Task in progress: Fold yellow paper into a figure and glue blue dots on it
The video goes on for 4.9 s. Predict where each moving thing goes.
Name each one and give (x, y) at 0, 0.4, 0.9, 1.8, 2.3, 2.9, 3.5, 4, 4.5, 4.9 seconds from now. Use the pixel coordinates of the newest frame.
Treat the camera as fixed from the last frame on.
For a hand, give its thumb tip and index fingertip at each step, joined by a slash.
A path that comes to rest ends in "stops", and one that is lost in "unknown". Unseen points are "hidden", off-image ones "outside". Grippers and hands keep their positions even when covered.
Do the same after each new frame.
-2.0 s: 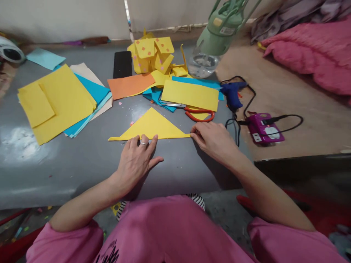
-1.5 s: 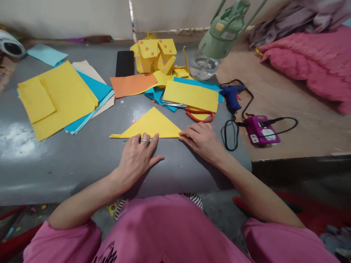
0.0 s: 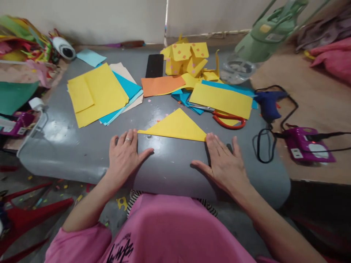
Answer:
folded yellow paper triangle: (178, 126) (171, 121) (177, 124) (191, 108) (202, 149) (199, 145) (219, 124) (226, 121) (220, 85) (233, 75)
left hand: (152, 147)/(138, 129) (165, 139)/(168, 134) (168, 133)/(174, 134) (191, 107)/(187, 112) (205, 134)/(193, 146) (200, 128)/(191, 142) (199, 133)/(191, 147) (194, 136)/(193, 132) (196, 119)/(190, 119) (194, 116)/(186, 126)
right hand: (192, 161)/(207, 132) (194, 146)/(194, 135) (194, 132)/(195, 117) (207, 97)/(200, 96) (193, 122)/(193, 126) (222, 87)/(219, 100) (216, 98)/(217, 99) (228, 92)/(230, 93) (197, 105)/(199, 122) (198, 107)/(199, 122)

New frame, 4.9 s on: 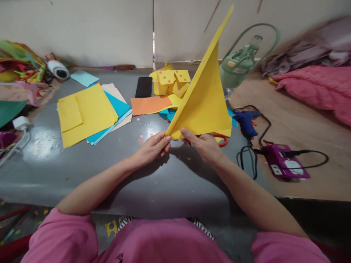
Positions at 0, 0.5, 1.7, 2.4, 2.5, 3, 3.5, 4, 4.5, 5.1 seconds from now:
folded yellow paper triangle: (205, 102) (202, 110) (196, 114) (168, 113) (163, 116) (158, 114) (165, 118) (164, 116) (173, 123) (147, 103)
left hand: (176, 136)/(170, 145) (180, 142)/(171, 148) (177, 144)/(172, 146) (167, 125)/(162, 131) (169, 128)/(167, 132) (167, 125)/(165, 132) (157, 113)/(156, 121) (173, 132)/(171, 141) (175, 135)/(169, 146) (153, 111)/(149, 118)
right hand: (178, 128)/(182, 141) (174, 131)/(180, 145) (173, 139)/(175, 134) (169, 138)/(169, 149) (169, 142)/(168, 151) (168, 141)/(170, 147) (169, 142)/(171, 148) (170, 141)/(169, 145) (171, 143)/(171, 143) (176, 137)/(184, 141)

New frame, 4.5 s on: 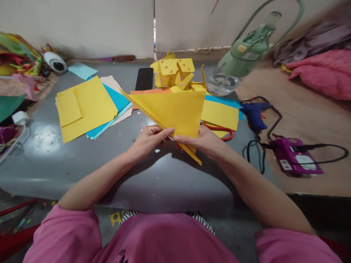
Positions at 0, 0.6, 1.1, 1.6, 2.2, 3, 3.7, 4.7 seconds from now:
folded yellow paper triangle: (175, 115) (148, 94) (169, 106) (171, 107) (169, 115) (171, 136) (177, 133) (185, 150)
left hand: (178, 128)/(171, 140) (155, 103)/(150, 111) (163, 109)/(160, 117) (124, 86)/(123, 94) (158, 110)/(154, 113) (165, 129)/(166, 124) (172, 143)/(175, 142) (175, 150)/(175, 141)
right hand: (174, 137)/(174, 137) (179, 130)/(187, 135) (175, 134)/(179, 138) (179, 136)/(185, 141) (189, 116)/(182, 120) (177, 137)/(161, 140) (169, 139)/(176, 145) (182, 123)/(185, 126)

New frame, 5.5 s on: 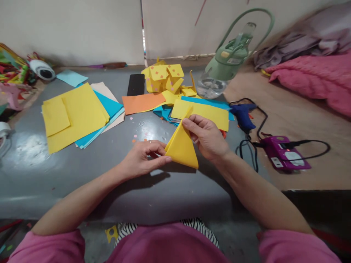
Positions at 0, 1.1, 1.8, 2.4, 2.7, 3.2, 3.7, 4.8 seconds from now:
folded yellow paper triangle: (182, 148) (179, 159) (154, 121) (147, 119) (155, 127) (158, 143) (152, 132) (157, 126)
left hand: (173, 159)/(165, 162) (172, 149)/(168, 157) (142, 121)/(145, 123) (135, 118)/(138, 125) (140, 123)/(141, 127) (145, 140)/(147, 141) (140, 129)/(141, 129) (154, 132)/(149, 133)
right hand: (181, 119)/(188, 126) (173, 129)/(180, 137) (172, 134)/(179, 120) (181, 129)/(188, 130) (170, 147)/(175, 124) (167, 152)/(167, 145) (190, 137)/(190, 128) (195, 121)/(192, 115)

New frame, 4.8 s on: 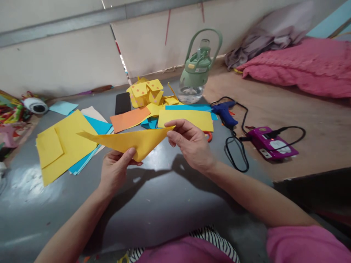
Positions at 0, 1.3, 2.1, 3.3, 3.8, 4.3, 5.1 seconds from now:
folded yellow paper triangle: (137, 141) (139, 139) (133, 132) (141, 138) (142, 150) (156, 142) (141, 146)
left hand: (136, 147)/(134, 147) (117, 136)/(124, 137) (113, 141)/(120, 136) (134, 145)/(133, 133) (158, 144)/(155, 142) (161, 141)/(157, 150) (141, 138)/(138, 147)
right hand: (166, 131)/(165, 126) (164, 126)/(166, 123) (170, 122)/(173, 117) (166, 134)/(169, 138) (161, 140)/(160, 145) stops

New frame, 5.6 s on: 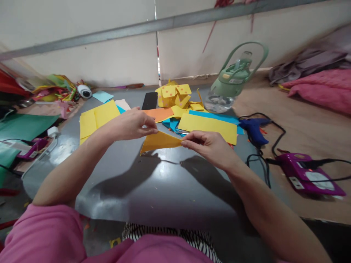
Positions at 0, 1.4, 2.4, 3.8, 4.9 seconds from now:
folded yellow paper triangle: (159, 140) (162, 135) (172, 123) (158, 125) (159, 124)
red-handled scissors: (226, 147) (226, 147) (226, 147) (209, 141) (206, 157)
rectangular yellow paper sheet: (208, 127) (208, 127) (208, 127) (205, 124) (219, 125)
left hand: (157, 131)/(153, 136) (157, 121)/(157, 129) (160, 130)/(167, 126) (160, 131)/(160, 131) (160, 131)/(160, 130)
right hand: (182, 142)/(182, 145) (174, 141)/(176, 146) (175, 137)/(179, 142) (221, 150)/(216, 146) (222, 144)/(222, 143)

